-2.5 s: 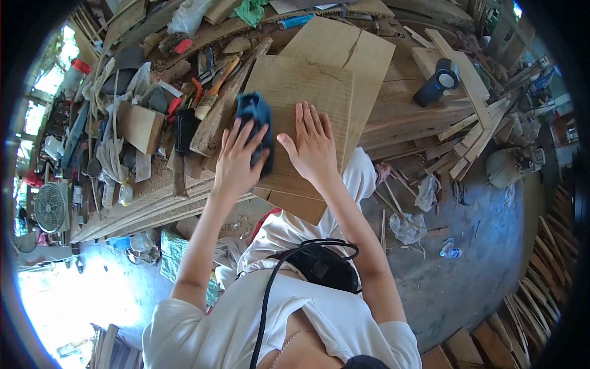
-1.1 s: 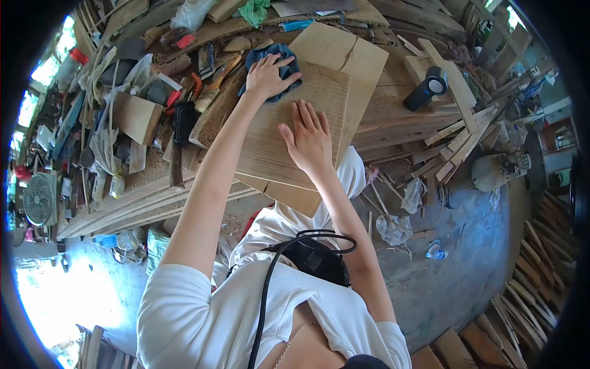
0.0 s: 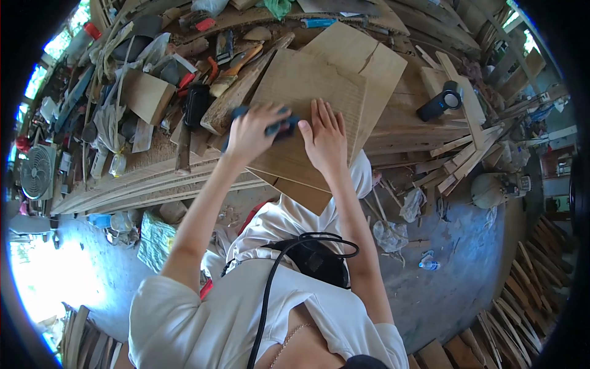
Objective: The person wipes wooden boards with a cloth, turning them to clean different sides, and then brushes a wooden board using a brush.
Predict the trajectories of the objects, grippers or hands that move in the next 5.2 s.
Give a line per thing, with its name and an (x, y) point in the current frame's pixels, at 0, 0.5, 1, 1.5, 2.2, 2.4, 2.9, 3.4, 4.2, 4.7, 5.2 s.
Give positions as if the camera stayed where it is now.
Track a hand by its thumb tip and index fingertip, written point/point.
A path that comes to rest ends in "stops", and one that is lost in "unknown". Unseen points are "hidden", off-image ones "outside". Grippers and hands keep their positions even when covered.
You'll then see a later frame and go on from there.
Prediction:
blue cloth: (262, 126) (295, 62) (269, 153) (291, 102) (300, 129) (273, 155) (300, 132) (280, 121) (316, 158) (308, 150) (247, 133)
short rectangular wooden board: (300, 118) (308, 119) (313, 117) (312, 118) (313, 120) (314, 118) (312, 118) (312, 118) (309, 116) stops
left hand: (283, 125)/(287, 113) (316, 60)/(313, 50) (283, 161)/(295, 150) (304, 109)/(324, 100) (315, 136)/(337, 128) (288, 158)/(299, 147) (312, 138)/(334, 124) (293, 115)/(293, 106) (341, 152)/(348, 142) (335, 148)/(339, 135) (262, 126)/(266, 113)
right hand: (300, 122)/(318, 101) (306, 122)/(322, 102) (344, 113)/(332, 104) (366, 115)/(349, 104) (372, 121)/(355, 119) (372, 121)/(354, 120) (373, 121)/(359, 119) (375, 120)/(361, 120) (381, 139)/(370, 139) (364, 133)/(355, 134) (321, 132)/(321, 137)

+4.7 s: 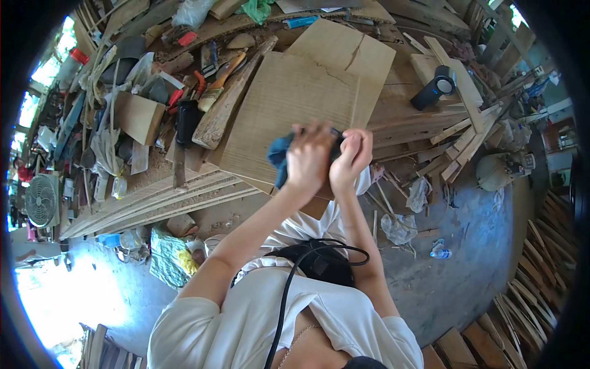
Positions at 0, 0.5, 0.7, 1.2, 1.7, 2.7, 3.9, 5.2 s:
blue cloth: (301, 155) (238, 145) (290, 161) (239, 151) (239, 149) (285, 162) (270, 150) (267, 161)
left hand: (328, 150)/(330, 136) (252, 136)/(255, 122) (309, 162)/(319, 139) (254, 143)/(256, 132) (247, 148)/(251, 134) (292, 167)/(308, 148) (279, 149)/(294, 130) (274, 166)/(288, 147)
right hand: (354, 133)/(345, 135) (311, 136)/(312, 141) (339, 130)/(330, 140) (320, 134)/(317, 141) (329, 132)/(323, 140) (339, 131)/(330, 138) (337, 132)/(328, 140) (332, 131)/(324, 139)

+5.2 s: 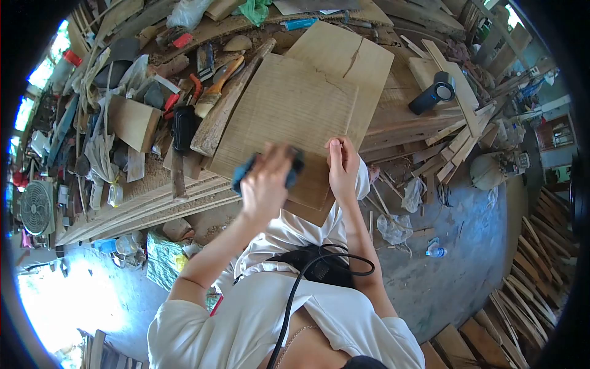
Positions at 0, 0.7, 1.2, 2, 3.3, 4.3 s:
blue cloth: (268, 170) (321, 95) (287, 71) (307, 91) (311, 74) (295, 136)
short rectangular wooden board: (286, 125) (308, 128) (315, 127) (318, 128) (326, 129) (314, 130)
left hand: (275, 174)/(290, 155) (335, 102)/(356, 94) (305, 68)/(314, 56) (323, 93)/(338, 83) (325, 80)/(340, 70) (303, 146)/(333, 133)
right hand: (334, 139)/(326, 147) (314, 152)/(318, 152) (314, 151)/(318, 152) (316, 154)/(319, 155) (315, 154)/(320, 154) (332, 152)/(332, 155)

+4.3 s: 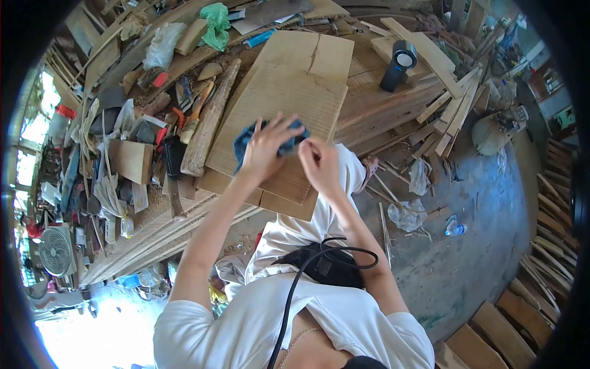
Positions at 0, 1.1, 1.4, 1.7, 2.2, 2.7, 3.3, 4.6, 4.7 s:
blue cloth: (267, 141) (260, 161) (245, 153) (224, 173) (221, 180) (234, 171) (259, 90) (316, 76) (345, 81)
short rectangular wooden board: (279, 130) (279, 106) (269, 33) (253, 81) (283, 106) (289, 108) (293, 114) (301, 108) (300, 108)
left hand: (278, 149)/(301, 129) (265, 177)/(287, 153) (245, 165)/(264, 141) (229, 177)/(235, 157) (228, 185)/(234, 166) (242, 176)/(254, 159) (268, 75)/(283, 60) (332, 78)/(334, 62) (363, 90)/(372, 79)
right hand: (301, 146)/(302, 149) (315, 58)/(337, 43) outside (296, 113)/(288, 93) (307, 178)/(301, 153) (303, 166)/(304, 146) (284, 148)/(289, 124) (288, 147)/(293, 125) (289, 149)/(293, 132)

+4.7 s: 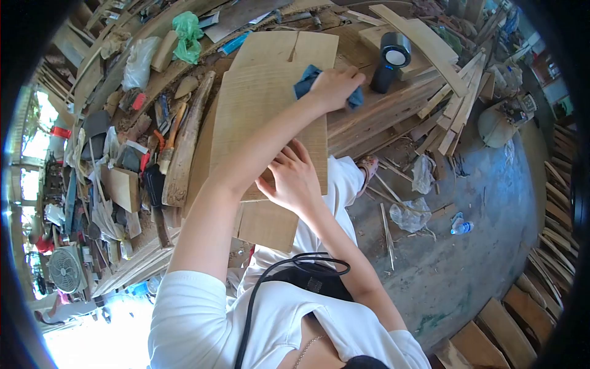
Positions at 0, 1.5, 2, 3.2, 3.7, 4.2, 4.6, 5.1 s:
blue cloth: (325, 88) (293, 96) (226, 108) (216, 121) (287, 107) (211, 133) (213, 142) (230, 150)
short rectangular wooden board: (270, 130) (265, 135) (263, 138) (260, 143) (264, 135) (262, 137) (261, 136) (265, 133)
left hand: (348, 96)/(358, 82) (313, 93)/(311, 78) (245, 98)/(232, 93) (223, 114)/(214, 107) (303, 106)/(297, 94) (228, 128)/(214, 118) (216, 158)/(208, 136) (225, 187)/(203, 167)
right hand: (261, 179)/(264, 158) (260, 176)/(259, 156) (258, 175)/(255, 154) (260, 177)/(257, 157) (261, 178)/(261, 161) (257, 176)/(254, 157) (281, 135)/(281, 121) (219, 140)/(222, 131)

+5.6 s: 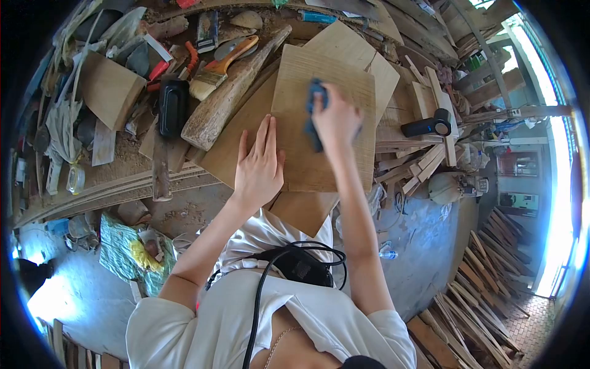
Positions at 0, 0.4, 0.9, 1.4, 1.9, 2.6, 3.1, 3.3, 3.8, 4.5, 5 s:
blue cloth: (322, 114) (350, 117) (298, 122) (295, 130) (296, 131) (294, 99) (294, 101) (295, 100) (297, 103) (303, 134) (360, 133)
short rectangular wooden board: (324, 120) (321, 120) (312, 85) (312, 85) (312, 85) (312, 85) (312, 85) (312, 85) (312, 85) (312, 85) (321, 129)
left hand: (279, 151)/(271, 118) (279, 152)/(271, 119) (266, 133)/(261, 105) unknown
right hand: (319, 95)/(324, 86) (346, 100)/(344, 89) (289, 99)/(291, 92) (290, 111)/(290, 99) (293, 112)/(290, 99) (291, 113)/(290, 100) (293, 114)/(291, 101) (292, 114)/(291, 101) (291, 113)/(289, 101) (297, 115)/(299, 106) (360, 116)/(360, 110)

